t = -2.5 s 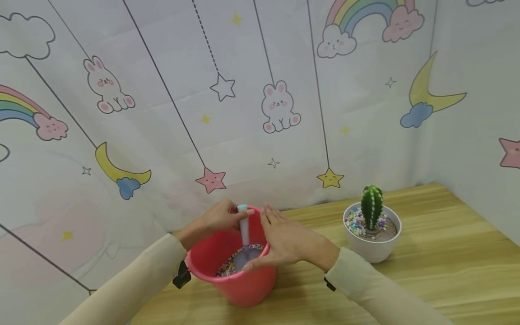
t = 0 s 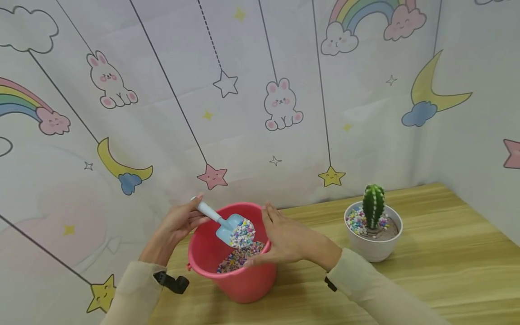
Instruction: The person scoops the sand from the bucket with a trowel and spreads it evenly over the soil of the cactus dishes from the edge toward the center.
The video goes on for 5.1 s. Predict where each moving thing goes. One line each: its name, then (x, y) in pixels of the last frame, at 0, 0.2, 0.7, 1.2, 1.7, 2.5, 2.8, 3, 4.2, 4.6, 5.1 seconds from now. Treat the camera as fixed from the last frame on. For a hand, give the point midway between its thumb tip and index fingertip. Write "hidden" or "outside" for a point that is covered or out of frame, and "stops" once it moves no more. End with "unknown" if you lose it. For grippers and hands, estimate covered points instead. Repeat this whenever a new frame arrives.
light blue plastic trowel: (224, 224) (221, 223) (219, 224) (219, 225) (222, 225) (223, 225) (226, 223) (228, 222) (246, 218) (253, 217) (266, 213)
left hand: (202, 198) (198, 199) (192, 200) (191, 202) (193, 202) (193, 203) (196, 201) (199, 199) (215, 195) (222, 193) (234, 191)
right hand: (250, 231) (250, 231) (249, 231) (249, 231) (267, 220) (341, 198) (366, 194) (375, 197) (372, 215) unknown

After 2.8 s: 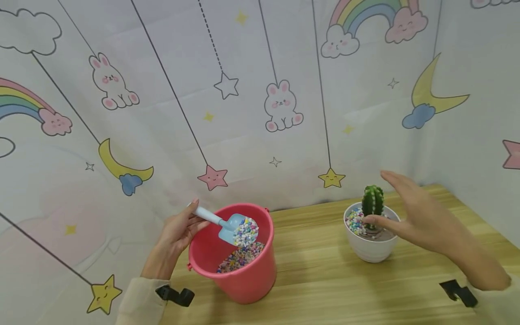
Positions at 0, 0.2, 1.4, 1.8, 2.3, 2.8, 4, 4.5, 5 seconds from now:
light blue plastic trowel: (226, 224) (228, 223) (246, 219) (253, 218) (266, 215) (278, 212) (311, 203) (317, 201) (323, 200)
left hand: (197, 202) (199, 200) (215, 196) (222, 194) (234, 192) (245, 188) (277, 182) (284, 179) (290, 178)
right hand: (365, 196) (374, 199) (371, 217) unknown

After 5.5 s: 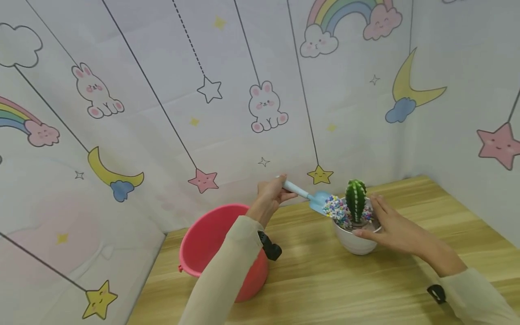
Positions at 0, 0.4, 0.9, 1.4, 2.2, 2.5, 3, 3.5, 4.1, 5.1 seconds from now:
left hand: (281, 178) (283, 178) (284, 179) (284, 179) (281, 178) (281, 179) (279, 178) (281, 176) (286, 176) (293, 176)

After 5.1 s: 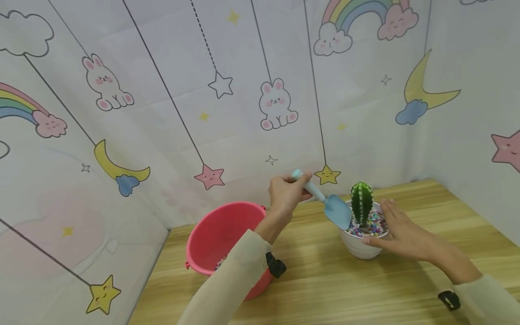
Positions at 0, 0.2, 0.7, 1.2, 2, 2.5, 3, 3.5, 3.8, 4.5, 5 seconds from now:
light blue plastic trowel: (325, 200) (326, 199) (315, 197) (283, 189) (231, 200) (230, 215) (229, 227) (235, 226) (236, 230) (239, 236) (241, 238)
left hand: (304, 175) (305, 174) (294, 169) (260, 160) (219, 167) (226, 192) (229, 211) (235, 209) (238, 213) (245, 215) (246, 216)
right hand: (366, 218) (366, 218) (367, 217) (366, 200) (308, 196) (261, 214) (246, 227) stops

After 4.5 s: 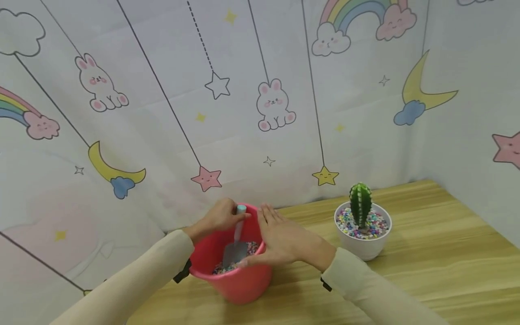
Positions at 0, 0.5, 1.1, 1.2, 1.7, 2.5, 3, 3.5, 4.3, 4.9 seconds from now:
light blue plastic trowel: (237, 239) (239, 241) (239, 241) (239, 242) (244, 241) (240, 242) (233, 242) (231, 240) (221, 227) (207, 220)
left hand: (243, 217) (245, 219) (241, 219) (239, 219) (245, 218) (242, 216) (229, 215) (218, 212) (198, 204) (177, 201)

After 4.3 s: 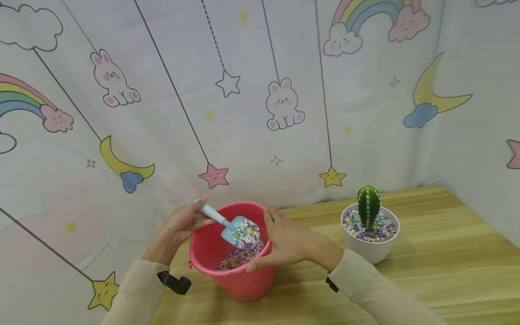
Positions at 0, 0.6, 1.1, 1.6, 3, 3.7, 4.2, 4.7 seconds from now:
light blue plastic trowel: (227, 225) (213, 217) (213, 220) (219, 223) (236, 218) (253, 216) (271, 215) (286, 212)
left hand: (205, 201) (185, 197) (182, 200) (188, 202) (202, 197) (218, 197) (235, 194) (249, 191)
right hand: (251, 233) (252, 232) (251, 232) (255, 229) (377, 199) (371, 210) (368, 215) (369, 217)

